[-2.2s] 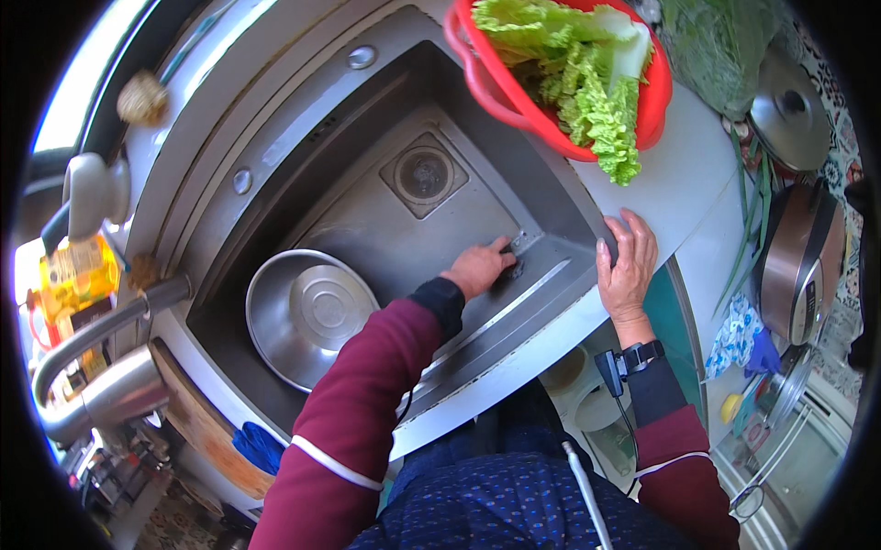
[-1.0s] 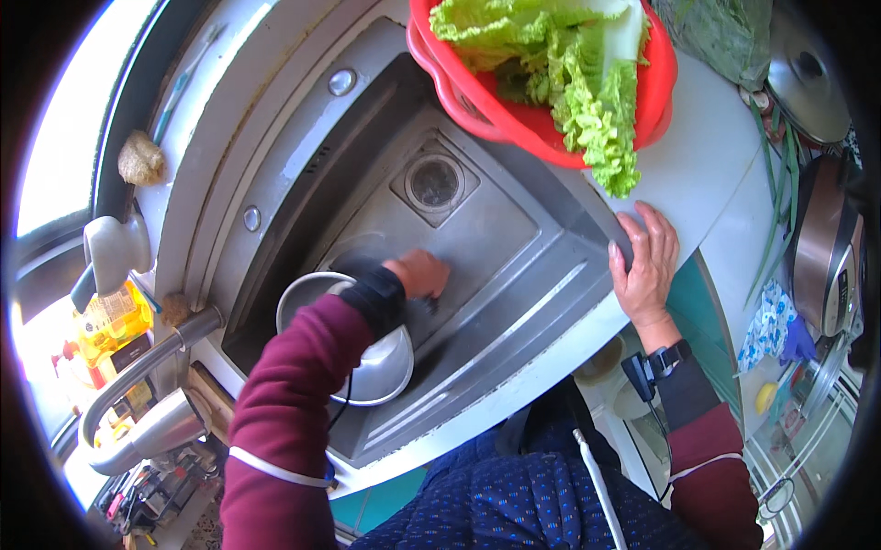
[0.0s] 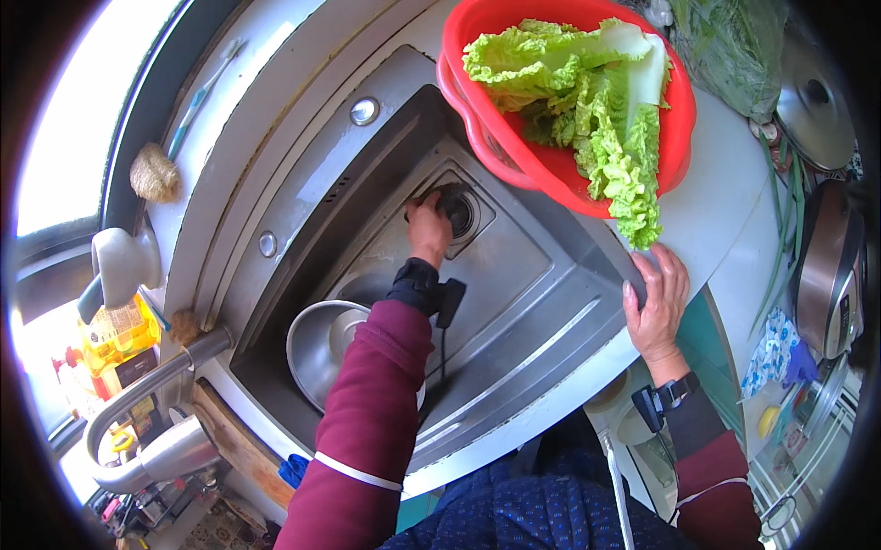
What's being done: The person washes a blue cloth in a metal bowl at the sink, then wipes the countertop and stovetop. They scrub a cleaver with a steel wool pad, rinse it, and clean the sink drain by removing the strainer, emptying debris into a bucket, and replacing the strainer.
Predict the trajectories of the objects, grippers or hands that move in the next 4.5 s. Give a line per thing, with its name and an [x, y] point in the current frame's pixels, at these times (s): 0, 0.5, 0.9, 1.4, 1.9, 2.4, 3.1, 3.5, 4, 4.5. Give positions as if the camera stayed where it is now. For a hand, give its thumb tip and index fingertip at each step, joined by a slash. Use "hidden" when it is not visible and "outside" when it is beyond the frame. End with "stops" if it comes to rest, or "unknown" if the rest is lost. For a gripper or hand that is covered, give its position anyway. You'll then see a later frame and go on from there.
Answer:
dark steel wool pad: [443, 208] [492, 199] [443, 267] [376, 235] [478, 191] [359, 261] stops
metal sink strainer: [456, 212] [456, 212] [456, 212] [456, 212] [456, 212] [456, 212] [458, 214] [461, 228] [530, 349] [490, 352]
left hand: [426, 209]/[420, 187] [489, 221]/[508, 208] [430, 271]/[448, 267] [375, 237]/[381, 218] [468, 209]/[487, 194] [431, 247]/[434, 242] [443, 207]/[447, 204] [441, 204]/[444, 191] [490, 325]/[496, 313] [470, 308]/[502, 294]
right hand: [629, 286]/[639, 254] [628, 286]/[639, 254] [631, 284]/[641, 253] [631, 285]/[640, 253] [630, 285]/[640, 254] [632, 284]/[641, 252] [631, 278]/[643, 249] [638, 269]/[648, 249] [530, 298]/[485, 285] [526, 306]/[470, 304]

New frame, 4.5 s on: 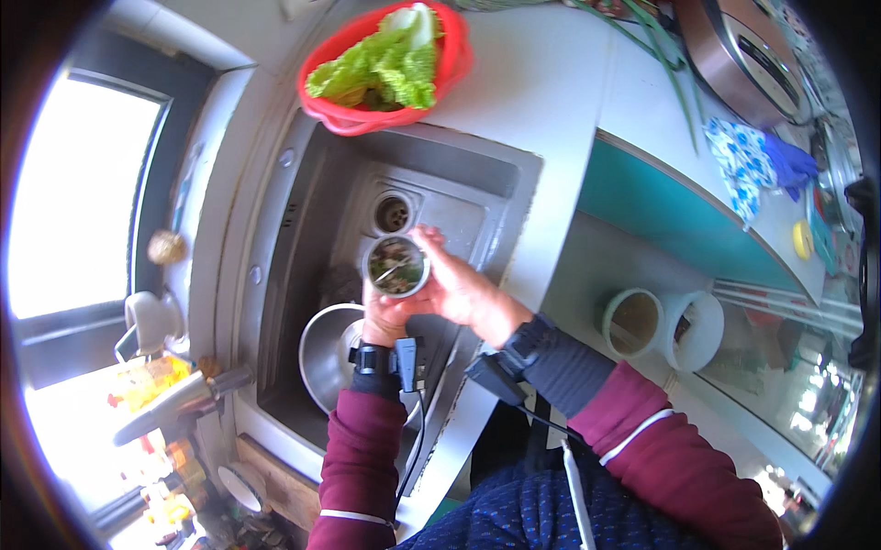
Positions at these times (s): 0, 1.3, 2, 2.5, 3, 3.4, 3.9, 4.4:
metal sink strainer: [396, 265] [685, 343] [686, 353] [698, 324] [414, 366] [376, 220] stops
left hand: [389, 254]/[418, 239] [696, 319]/[691, 318] [693, 343]/[695, 338] [609, 348]/[601, 333] [403, 367]/[410, 347] [366, 228]/[361, 230] [366, 218]/[363, 226] [513, 361]/[517, 347]
right hand: [419, 225]/[388, 251] [679, 347]/[689, 340] [680, 359]/[688, 346] [695, 356]/[696, 297] [487, 366]/[469, 313] [492, 277]/[470, 263] [487, 278]/[466, 264] [607, 301]/[608, 299]

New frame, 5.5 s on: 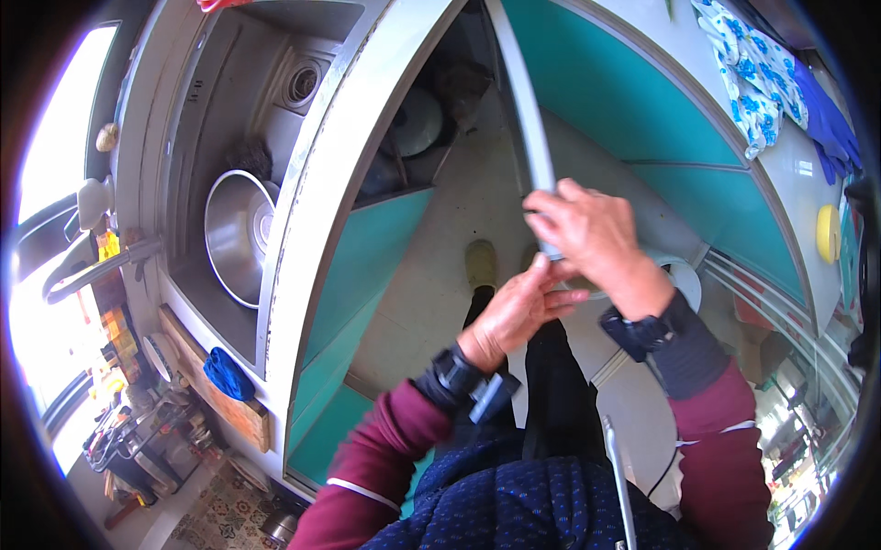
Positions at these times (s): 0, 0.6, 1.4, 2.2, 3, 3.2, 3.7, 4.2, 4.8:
red plastic funnel: hidden hidden [367, 125] [367, 125] [367, 125] [356, 126] [349, 143] [436, 192] [418, 67]
teal cabinet door: [520, 124] [599, 99] [590, 106] stops
teal cabinet door: [365, 275] [350, 326] [396, 377] [415, 350] stops
left hand: [535, 258]/[565, 266] [424, 263]/[422, 251] [461, 448]/[464, 443] [474, 302]/[466, 304] [365, 124]/[353, 122] [360, 118]/[338, 107] [351, 139]/[324, 135] [447, 205]/[432, 187] [443, 156]/[436, 146]
right hand: [536, 218]/[532, 202] [666, 196]/[672, 166] [620, 322]/[620, 311] [618, 342]/[618, 341] [468, 272]/[462, 269] [472, 282]/[469, 282] [471, 268]/[467, 269] [490, 213]/[487, 206] [505, 234]/[500, 234]

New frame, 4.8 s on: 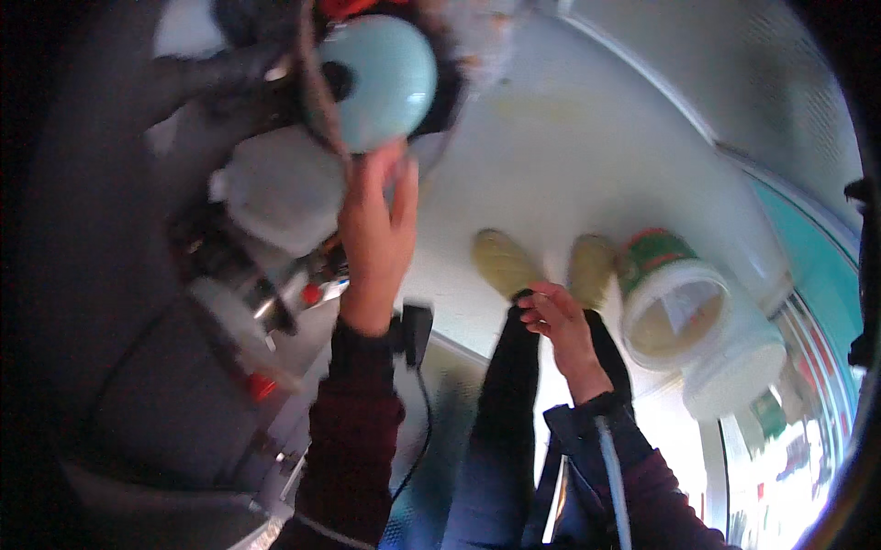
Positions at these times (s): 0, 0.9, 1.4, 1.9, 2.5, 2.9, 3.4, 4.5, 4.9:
white bucket of food scraps: [734, 368] [734, 368] [734, 367] [731, 370] [645, 456] [650, 445] [692, 443] stops
white bucket of murky water: [672, 305] [672, 305] [672, 305] [672, 305] [672, 305] [672, 305] [672, 305] [697, 325] [748, 336]
left hand: [418, 168]/[402, 146] [574, 295]/[573, 286] [534, 331]/[535, 327] [587, 319]/[585, 315] [546, 323]/[542, 317] [556, 253]/[535, 234] [613, 231]/[603, 231] [704, 261]/[692, 263] [764, 281]/[753, 280]
right hand: [544, 295]/[535, 288] [652, 479]/[647, 478] [690, 393]/[688, 391] [675, 403]/[678, 395] [645, 488]/[658, 475] [671, 468]/[677, 464] [657, 448]/[661, 443] [706, 355]/[705, 341] [756, 365]/[752, 351]

